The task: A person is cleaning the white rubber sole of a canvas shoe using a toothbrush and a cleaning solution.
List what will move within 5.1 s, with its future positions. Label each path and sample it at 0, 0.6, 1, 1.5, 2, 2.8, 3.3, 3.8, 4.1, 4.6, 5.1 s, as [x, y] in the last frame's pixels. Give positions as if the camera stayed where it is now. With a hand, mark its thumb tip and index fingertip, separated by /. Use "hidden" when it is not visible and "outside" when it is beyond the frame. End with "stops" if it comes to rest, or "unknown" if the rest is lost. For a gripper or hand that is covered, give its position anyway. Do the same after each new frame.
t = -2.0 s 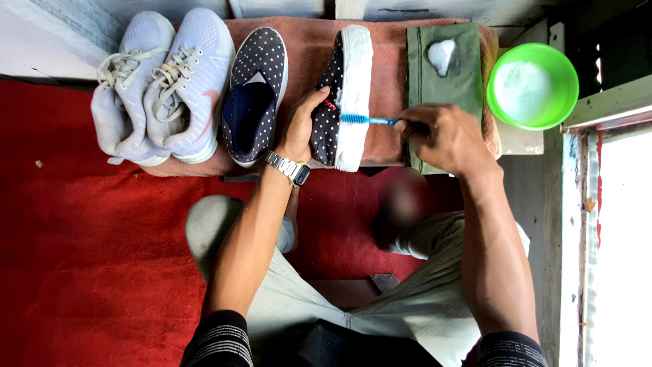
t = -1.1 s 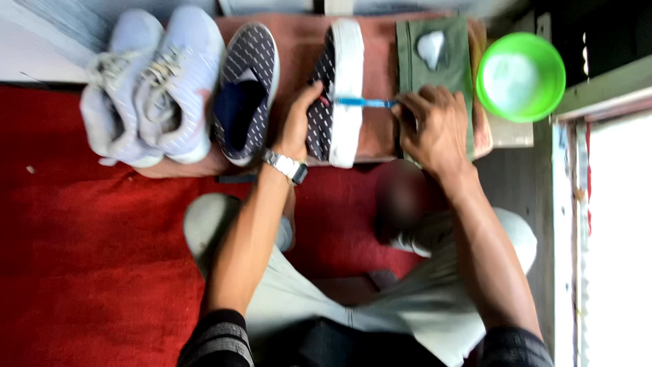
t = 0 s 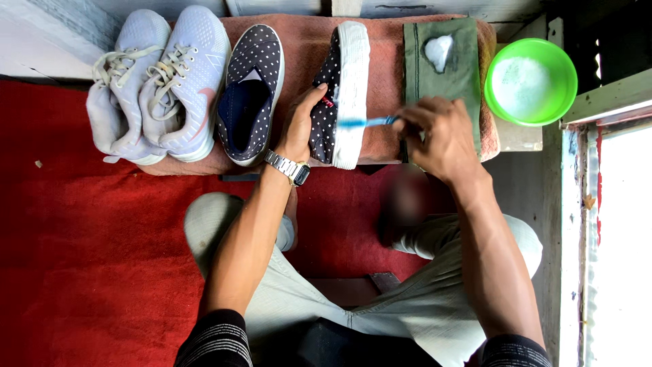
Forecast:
blue toothbrush: [380, 121] [382, 116] [375, 143] [382, 121] [377, 139] [376, 141] [383, 117] [374, 141] [378, 131] [382, 117] [379, 134]
right hand: [398, 117]/[395, 117] [407, 125]/[396, 123] [409, 145]/[392, 136] [413, 133]/[398, 122] [407, 141]/[391, 131] [403, 143]/[391, 137] [402, 119]/[401, 117] [399, 137]/[391, 136] [398, 127]/[393, 127] [404, 118]/[402, 115] [401, 127]/[395, 127]

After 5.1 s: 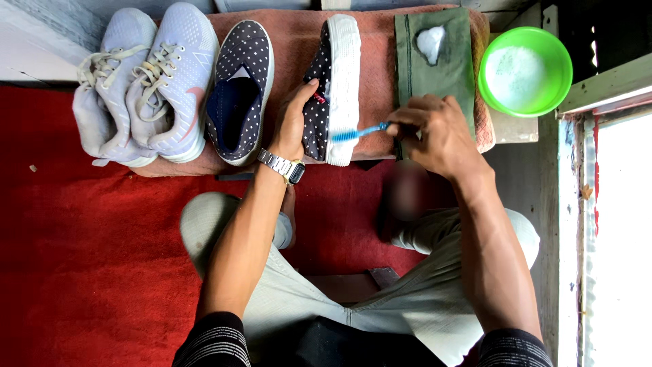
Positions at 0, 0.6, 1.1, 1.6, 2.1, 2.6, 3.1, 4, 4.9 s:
blue toothbrush: [372, 129] [374, 116] [376, 111] [372, 115] [378, 99] [373, 118] [377, 105] [378, 118] [379, 124]
right hand: [394, 122]/[388, 122] [396, 112]/[389, 112] [397, 109]/[396, 110] [388, 115]/[388, 114] [393, 99]/[398, 99] [393, 116]/[384, 115] [404, 109]/[393, 106] [414, 126]/[394, 114] [412, 128]/[391, 121]

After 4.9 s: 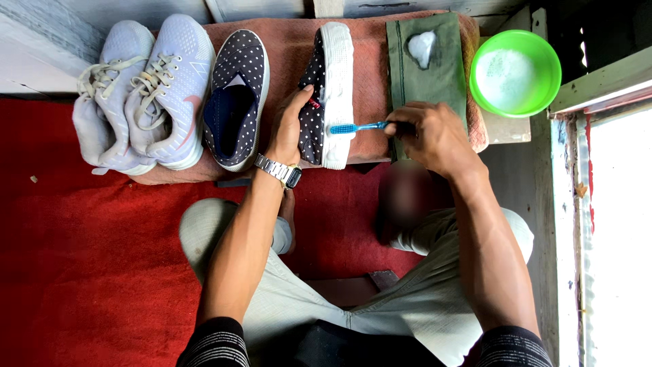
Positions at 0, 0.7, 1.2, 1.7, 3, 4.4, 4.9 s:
blue toothbrush: [372, 126] [368, 136] [369, 136] [368, 136] [369, 138] [364, 155] [369, 132]
right hand: [405, 129]/[384, 123] [401, 138]/[381, 132] [394, 140]/[382, 131] [395, 136]/[381, 132] [398, 139]/[383, 131] [379, 149]/[377, 148] [387, 129]/[383, 125]

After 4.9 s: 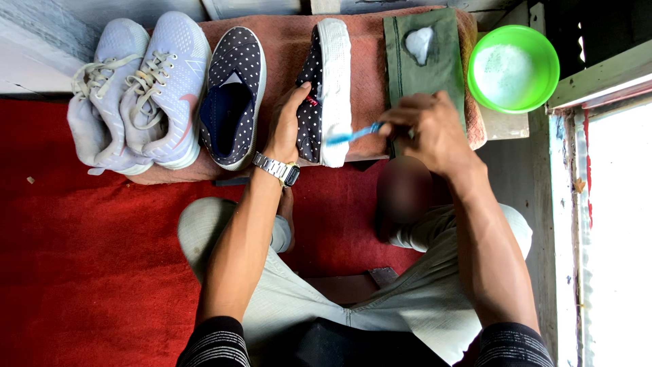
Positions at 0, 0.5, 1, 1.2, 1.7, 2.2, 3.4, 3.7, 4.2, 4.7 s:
navy polka-dot canvas shoe: [324, 94] [324, 93] [319, 92] [325, 95] [339, 112] [336, 114] [325, 106] stops
blue toothbrush: [367, 131] [368, 126] [382, 127] [376, 142] [379, 120] [386, 110] [375, 112] [372, 119] [370, 128] [366, 125]
left hand: [314, 81]/[315, 84] [313, 83]/[315, 85] [301, 83]/[309, 86] [317, 82]/[322, 87] [323, 96]/[329, 102] [321, 106]/[332, 110] [307, 96]/[315, 100] stops
right hand: [386, 127]/[381, 123] [382, 120]/[382, 119] [391, 124]/[384, 126] [384, 137]/[377, 138] [385, 116]/[380, 116] [398, 109]/[394, 110] [389, 110]/[386, 111] [387, 117]/[384, 115] [383, 126]/[383, 125] [378, 120]/[379, 120]

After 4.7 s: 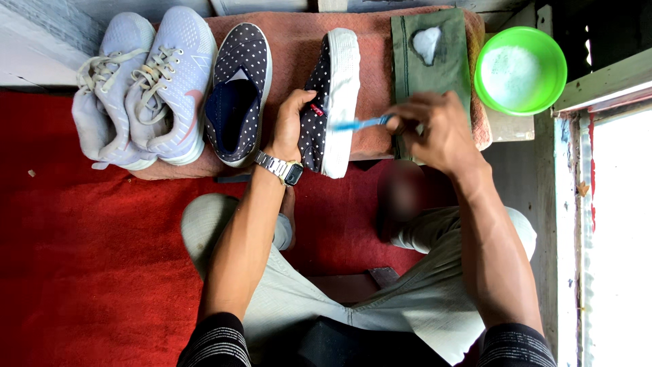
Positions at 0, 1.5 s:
blue toothbrush: [373, 122] [381, 100]
left hand: [309, 93]/[316, 94] [320, 84]/[326, 101]
right hand: [386, 118]/[386, 118] [399, 100]/[397, 100]

